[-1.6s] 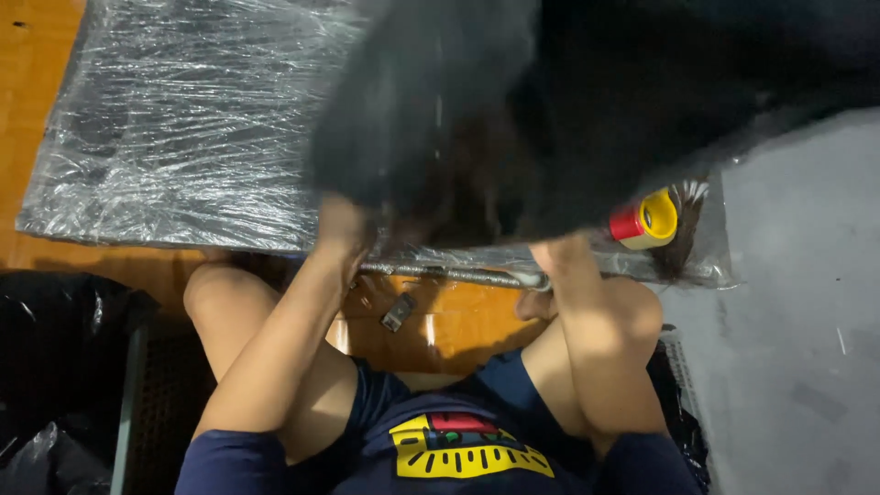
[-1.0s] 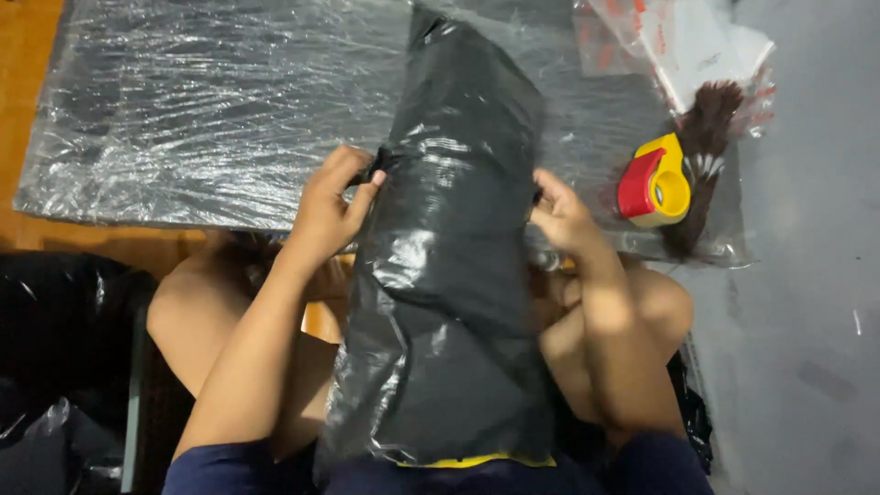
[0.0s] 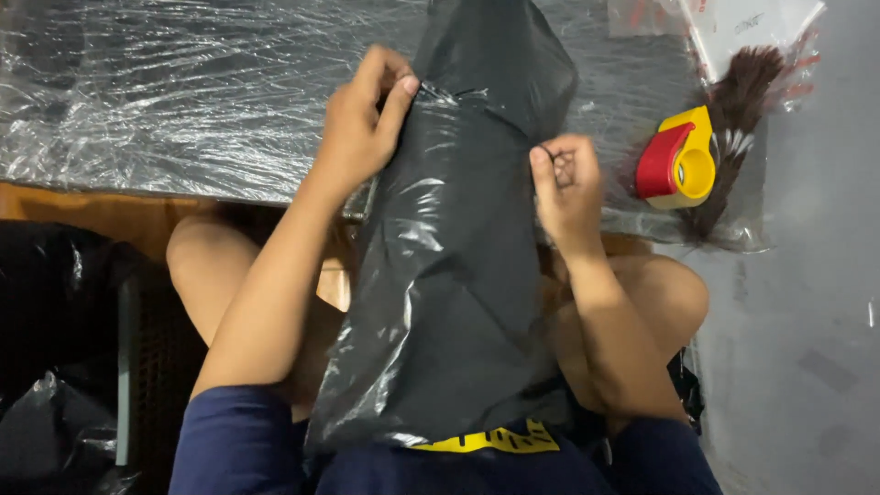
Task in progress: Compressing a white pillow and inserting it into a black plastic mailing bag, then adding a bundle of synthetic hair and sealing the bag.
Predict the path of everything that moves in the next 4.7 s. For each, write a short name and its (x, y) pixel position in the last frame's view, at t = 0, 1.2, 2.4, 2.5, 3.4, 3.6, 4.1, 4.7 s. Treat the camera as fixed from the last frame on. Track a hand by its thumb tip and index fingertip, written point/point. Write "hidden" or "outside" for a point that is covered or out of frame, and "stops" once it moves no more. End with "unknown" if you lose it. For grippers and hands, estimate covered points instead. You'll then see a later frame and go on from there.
black plastic mailing bag with pillow inside: (451, 227) (469, 222) (461, 194) (465, 197) (477, 194) (481, 191) (530, 239) (485, 53)
left hand: (412, 81)/(404, 84) (379, 110)/(373, 131) (377, 101)/(380, 129) (376, 106)/(381, 132) (390, 87)/(390, 114) (394, 88)/(383, 128) (393, 41)/(365, 98) (368, 31)/(362, 63)
right hand: (538, 152)/(546, 156) (580, 211)/(517, 226) (511, 224)/(540, 206) (518, 219)/(537, 195) (543, 120)/(548, 114) (557, 102)/(562, 105) (575, 98)/(570, 93) (560, 89)/(581, 59)

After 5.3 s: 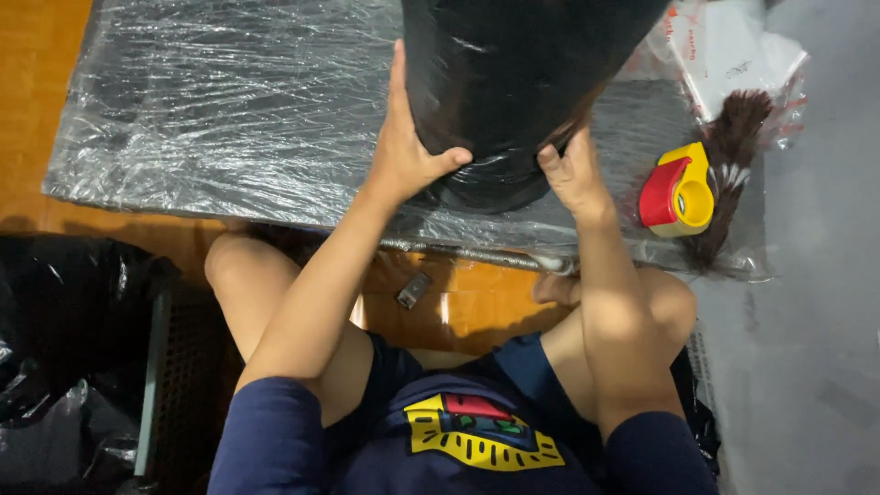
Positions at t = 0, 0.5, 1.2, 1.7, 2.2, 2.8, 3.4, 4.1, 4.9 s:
black plastic mailing bag with pillow inside: (502, 89) (503, 90) (505, 89) (527, 74) (513, 89) (501, 96) (496, 110) (511, 106) (512, 104)
left hand: (472, 160)/(394, 49) (473, 170)/(392, 63) (473, 176)/(398, 70) (470, 185)/(410, 79) (468, 183)/(403, 83) (474, 148)/(406, 62) (474, 118)/(416, 68) (484, 100)/(482, 100) (493, 105)/(488, 104)
right hand: (544, 150)/(569, 88) (544, 157)/(579, 91) (516, 163)/(532, 112) (697, 39)/outside (613, 53)/(573, 20) (595, 107)/(578, 82) (528, 121)/(558, 94) (549, 109)/(548, 96) (528, 103)/(527, 108)

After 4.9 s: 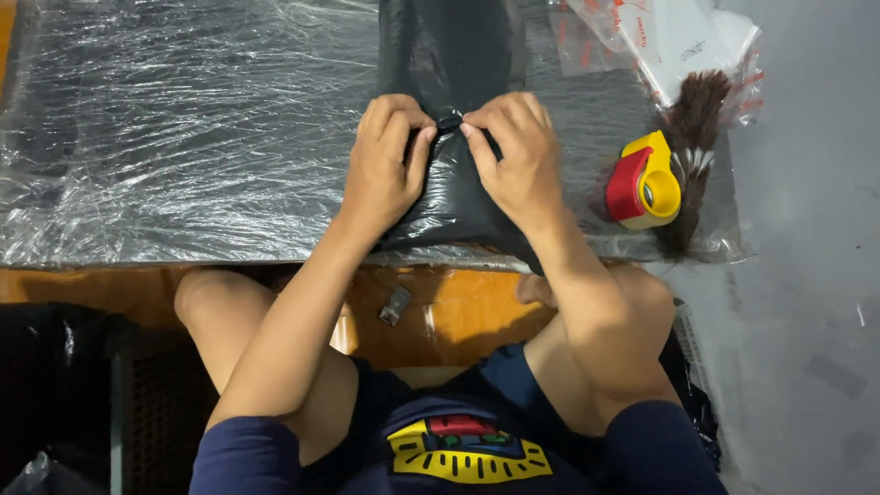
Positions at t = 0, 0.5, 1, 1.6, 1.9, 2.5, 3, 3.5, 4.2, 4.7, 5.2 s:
black plastic mailing bag with pillow inside: (451, 124) (457, 127) (444, 126) (437, 126) (433, 130) (435, 133) (399, 120) (334, 123) (346, 89) (314, 129) (331, 116)
bundle of dark brown synthetic hair: (693, 157) (693, 157) (693, 157) (693, 157) (693, 157) (693, 157) (693, 156) (702, 69) (291, 158) (406, 83) (465, 93)
left hand: (431, 127)/(426, 126) (444, 136)/(439, 139) (421, 140)/(408, 131) (386, 130)/(394, 109) (397, 138)/(380, 120) (385, 169)/(370, 107) (311, 138)/(308, 95) (221, 108)/(241, 61) (212, 88)/(224, 59) (231, 134)/(252, 90) (254, 137)/(267, 90)
right hand: (468, 121)/(468, 126) (474, 133)/(475, 133) (496, 146)/(494, 133) (473, 149)/(472, 143) (469, 149)/(467, 128) (672, 101)/(665, 92) (670, 207)/(689, 209) (689, 136)/(730, 105) (429, 207)/(420, 193) (436, 152)/(445, 150) (437, 139)/(451, 136)

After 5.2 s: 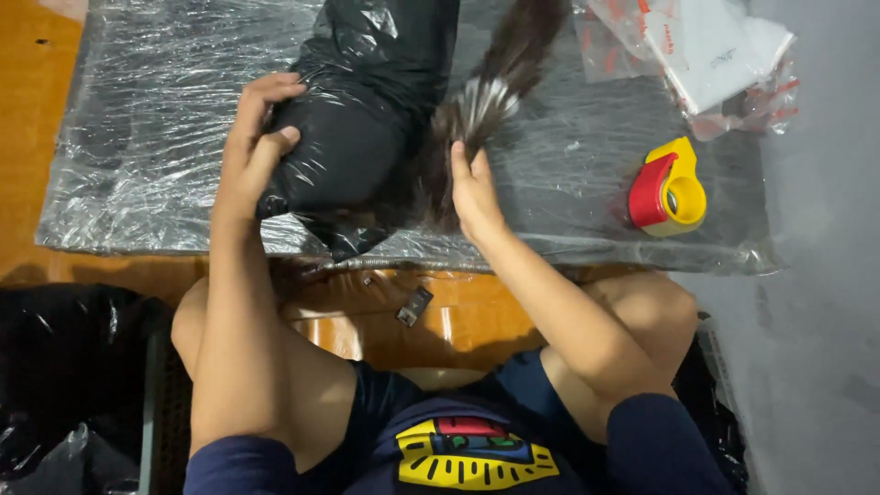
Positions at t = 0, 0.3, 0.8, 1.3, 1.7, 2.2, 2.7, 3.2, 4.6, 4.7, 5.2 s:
black plastic mailing bag with pillow inside: (360, 117) (363, 116) (427, 132) (424, 138) (412, 146) (401, 128) (399, 127) (400, 135) (394, 150) stops
bundle of dark brown synthetic hair: (488, 99) (479, 89) (542, 76) (451, 95) (446, 96) (501, 81) (487, 72) (480, 70) (430, 93) (414, 100) (425, 106)
left hand: (289, 137)/(302, 93) (287, 133)/(299, 94) (295, 124)/(300, 82) (407, 147)/(392, 78) (390, 137)/(349, 65) (364, 128)/(362, 69) (361, 104)/(364, 102) (382, 112)/(379, 105) (381, 133)/(366, 138) (383, 146)/(364, 146) (384, 162)/(375, 152)
right hand: (460, 144)/(474, 142) (460, 145)/(482, 148) (553, 138)/(548, 148) (505, 197)/(514, 193) (544, 140)/(536, 151) (534, 148)/(536, 154) (471, 149)/(478, 135) (468, 141)/(476, 137) (453, 165)/(477, 182) (455, 172)/(470, 168) (458, 180)/(489, 199)

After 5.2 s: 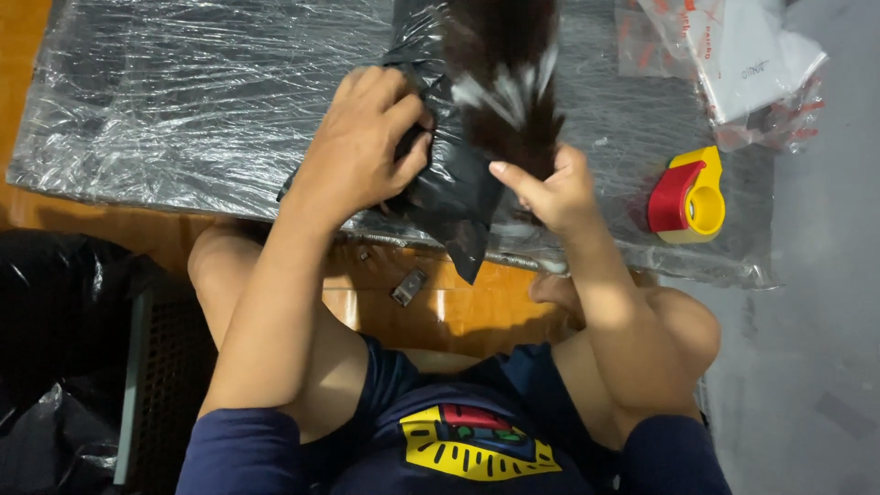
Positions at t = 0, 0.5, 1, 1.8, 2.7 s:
black plastic mailing bag with pillow inside: (440, 127) (473, 85) (456, 124) (537, 123) (530, 128)
bundle of dark brown synthetic hair: (506, 80) (374, 130) (595, 82) (635, 74) (709, 77)
left hand: (427, 135)/(420, 123) (418, 145)/(413, 145) (391, 144)/(360, 118) (551, 249)/(540, 173) (524, 227)/(508, 161)
right hand: (494, 163)/(525, 187) (501, 213)/(500, 195) (527, 162)/(554, 166) (573, 148)/(589, 146) (677, 135)/(653, 177)

